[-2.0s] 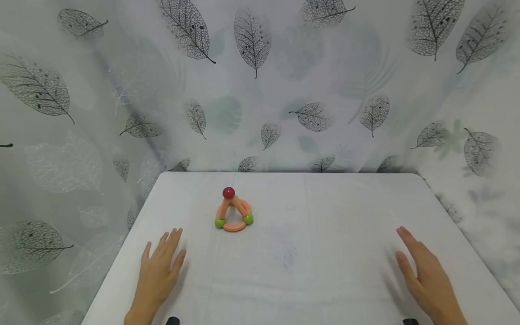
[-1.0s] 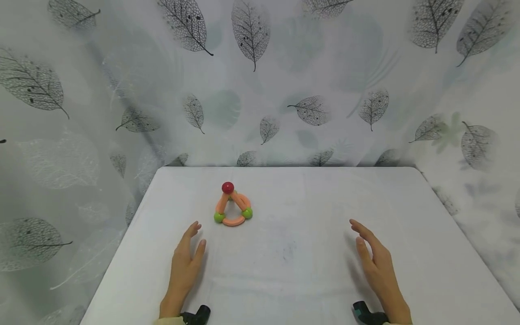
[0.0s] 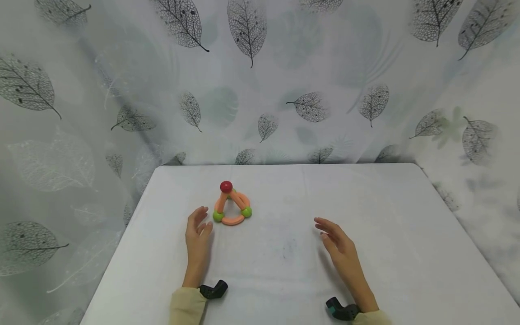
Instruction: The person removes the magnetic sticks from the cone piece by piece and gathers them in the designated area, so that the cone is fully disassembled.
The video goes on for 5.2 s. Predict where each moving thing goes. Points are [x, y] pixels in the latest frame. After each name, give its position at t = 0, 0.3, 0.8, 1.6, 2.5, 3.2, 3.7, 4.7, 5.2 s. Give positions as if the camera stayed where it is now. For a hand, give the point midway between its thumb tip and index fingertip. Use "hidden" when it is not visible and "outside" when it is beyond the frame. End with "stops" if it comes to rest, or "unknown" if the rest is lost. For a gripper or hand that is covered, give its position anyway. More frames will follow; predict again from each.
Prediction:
orange ring frame with green balls: [232, 210] [232, 210] [235, 211] [249, 216] [275, 229] [288, 236] stops
red magnetic ball: [226, 187] [226, 187] [229, 187] [245, 192] [275, 204] [290, 212] [290, 212] stops
straight orange magnetic stick: [237, 200] [237, 200] [240, 200] [256, 205] [284, 220] [298, 227] stops
left hand: [209, 215] [217, 211] [225, 210] [240, 214] [265, 224] [281, 227] [289, 218] stops
right hand: [322, 227] [315, 228] [310, 230] [304, 231] [306, 220] [299, 214] [294, 214] stops

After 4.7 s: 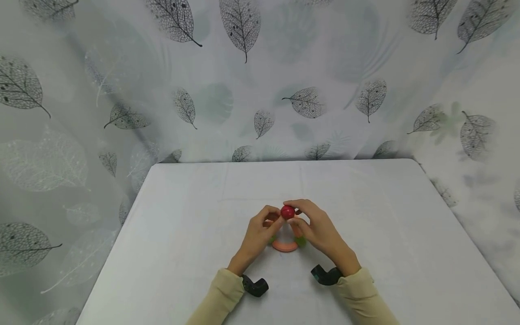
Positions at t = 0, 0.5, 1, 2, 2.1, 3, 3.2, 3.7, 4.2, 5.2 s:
red magnetic ball: [288, 212] [288, 213] [288, 213] [290, 213] [290, 213] [313, 198] [318, 196] [329, 198] [339, 200] [338, 202]
right hand: [288, 215] [290, 215] [290, 215] [293, 214] [293, 213] [313, 198] [318, 196] [330, 197] [341, 201] [340, 202]

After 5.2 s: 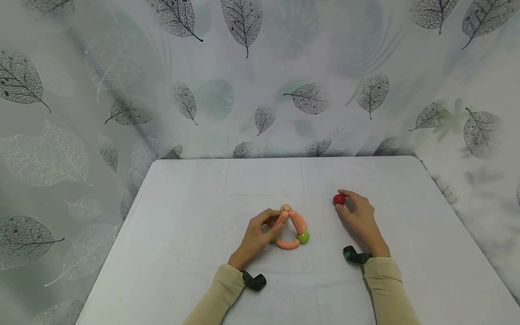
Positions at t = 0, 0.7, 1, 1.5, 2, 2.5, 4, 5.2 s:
right hand: [341, 199] [336, 206] [320, 218] [304, 227] [302, 231] [303, 229] stops

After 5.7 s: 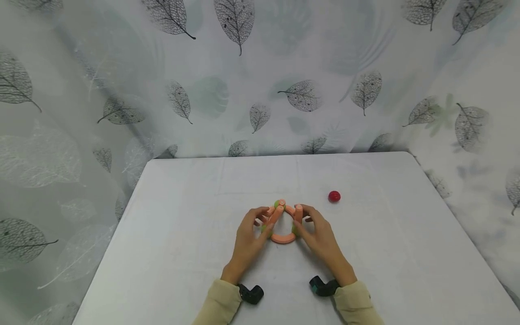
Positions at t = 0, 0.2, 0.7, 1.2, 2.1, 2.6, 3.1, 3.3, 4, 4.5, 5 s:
straight orange magnetic stick: [298, 216] [299, 216] [310, 220] [319, 223] [321, 230] [321, 231] [323, 233] [324, 232] [326, 220] [329, 213] [334, 212]
left hand: [275, 218] [283, 228] [306, 235] [307, 230] [308, 229] [308, 229] [307, 228] [307, 228] [304, 233] [298, 236] [289, 235]
right hand: [298, 216] [299, 215] [310, 220] [321, 223] [323, 231] [322, 233] [324, 235] [325, 234] [327, 221] [330, 214] [336, 212]

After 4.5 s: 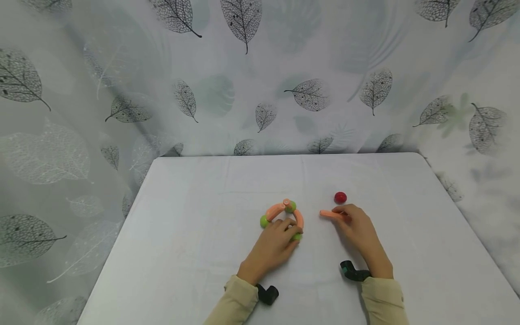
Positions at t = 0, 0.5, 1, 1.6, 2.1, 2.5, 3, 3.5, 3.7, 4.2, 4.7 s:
straight orange magnetic stick: [335, 215] [341, 214] [345, 213] stops
straight orange magnetic stick: [288, 204] [287, 202] [285, 201] [285, 201] [287, 202] [291, 207] [293, 208] [293, 211] [293, 211] [297, 213] [302, 215]
left hand: [303, 237] [294, 236] [288, 234] [278, 232] [274, 230] [274, 231] [287, 229] [296, 226] stops
right hand: [336, 215] [342, 214] [346, 215] [342, 210] [324, 210] [308, 214] [301, 217] stops

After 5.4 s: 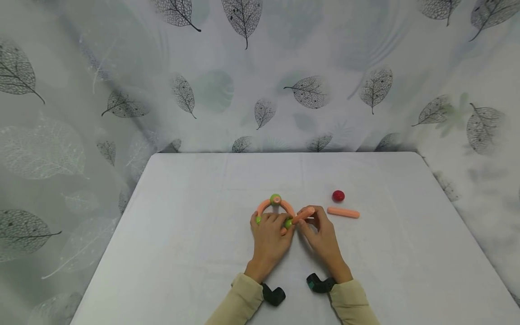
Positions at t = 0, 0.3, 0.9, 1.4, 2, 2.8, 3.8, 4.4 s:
straight orange magnetic stick: [304, 214] [302, 215] [301, 216] [305, 212] [327, 199] [364, 180] [359, 194] [357, 195]
right hand: [302, 216] [303, 216] [301, 217] [305, 214] [329, 199] [368, 177] [364, 194] [361, 195]

